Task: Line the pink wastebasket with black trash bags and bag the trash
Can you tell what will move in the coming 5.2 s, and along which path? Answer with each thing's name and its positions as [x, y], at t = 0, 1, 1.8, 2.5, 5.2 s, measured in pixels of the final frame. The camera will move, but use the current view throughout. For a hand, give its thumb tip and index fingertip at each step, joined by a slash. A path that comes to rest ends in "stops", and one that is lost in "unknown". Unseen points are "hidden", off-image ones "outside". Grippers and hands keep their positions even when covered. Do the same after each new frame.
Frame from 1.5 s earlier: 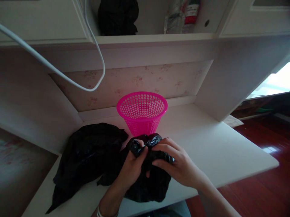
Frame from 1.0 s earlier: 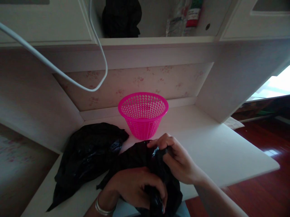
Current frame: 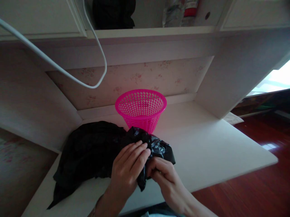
filled black trash bag: [147, 151] [143, 155] [142, 158] [145, 162] [199, 127]
left hand: [142, 159]/[151, 151] [150, 160]/[147, 161] [121, 134]/[122, 139] [130, 142]/[136, 139] [104, 162]/[103, 153]
right hand: [150, 170]/[149, 180] [153, 155]/[152, 160] [163, 158]/[170, 173] [161, 149]/[166, 160] [193, 110]/[208, 101]

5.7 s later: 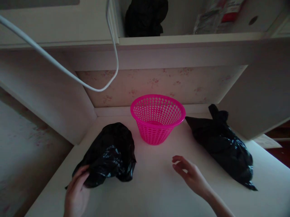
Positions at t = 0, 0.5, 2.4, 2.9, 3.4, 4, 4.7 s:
empty black trash bag: [108, 156] [121, 172] hidden [74, 186] [132, 172] [139, 164] [138, 164]
left hand: [86, 171]/[93, 168] [102, 193]/[107, 183] unknown
right hand: [174, 166]/[172, 162] [153, 167]/[150, 159] [144, 154]/[145, 147] [151, 148]/[147, 136] [168, 153]/[165, 147] [152, 203]/[159, 160] [135, 207]/[146, 181]

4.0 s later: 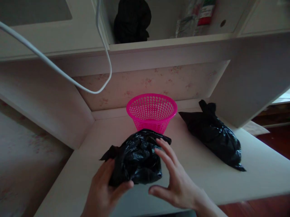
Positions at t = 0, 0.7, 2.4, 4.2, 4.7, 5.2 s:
empty black trash bag: [138, 158] [138, 159] [113, 168] [158, 192] [153, 170] [161, 181]
left hand: [130, 180]/[121, 163] [125, 167]/[132, 152] [79, 155]/[82, 145] [158, 166]/[157, 161] [149, 145]/[147, 138] [170, 149]/[163, 137]
right hand: [151, 188]/[154, 151] [137, 196]/[145, 171] [160, 167]/[160, 145] [157, 171]/[153, 167] [191, 149]/[185, 133] [155, 170]/[155, 148]

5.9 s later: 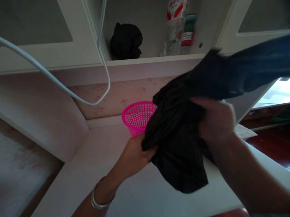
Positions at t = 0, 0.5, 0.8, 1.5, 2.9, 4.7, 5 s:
empty black trash bag: [184, 121] [161, 55] [148, 89] [146, 113] [149, 140] [153, 155] [153, 154]
pink mesh wastebasket: [138, 119] [138, 119] [138, 119] [138, 119] [138, 119] [153, 157] [154, 156]
left hand: [156, 146]/[157, 142] [140, 102]/[133, 92] [138, 122]/[138, 114] [126, 113]/[120, 108] [108, 128]/[111, 132] unknown

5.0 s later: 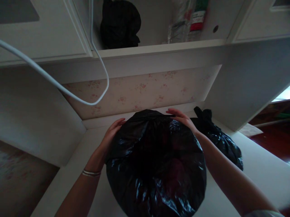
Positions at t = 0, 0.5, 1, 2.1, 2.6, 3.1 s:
empty black trash bag: [155, 164] [159, 164] [158, 166] [153, 161] [144, 158] [144, 165]
left hand: [126, 126]/[126, 120] [132, 120]/[132, 121] [119, 128]/[116, 128] [112, 183]/[129, 184] outside/[160, 185] [102, 177]/[119, 164]

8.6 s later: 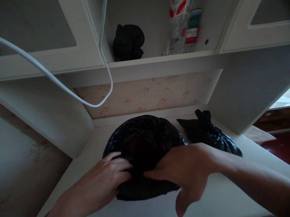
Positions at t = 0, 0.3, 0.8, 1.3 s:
empty black trash bag: [144, 152] [139, 150] [140, 153] [132, 149]
left hand: [110, 176]/[128, 180] [144, 206]/[147, 165] [121, 176]/[135, 183] [147, 186]/[143, 171]
right hand: [181, 215]/[146, 177] [174, 175]/[154, 165] [174, 203]/[146, 172] [163, 187]/[154, 172]

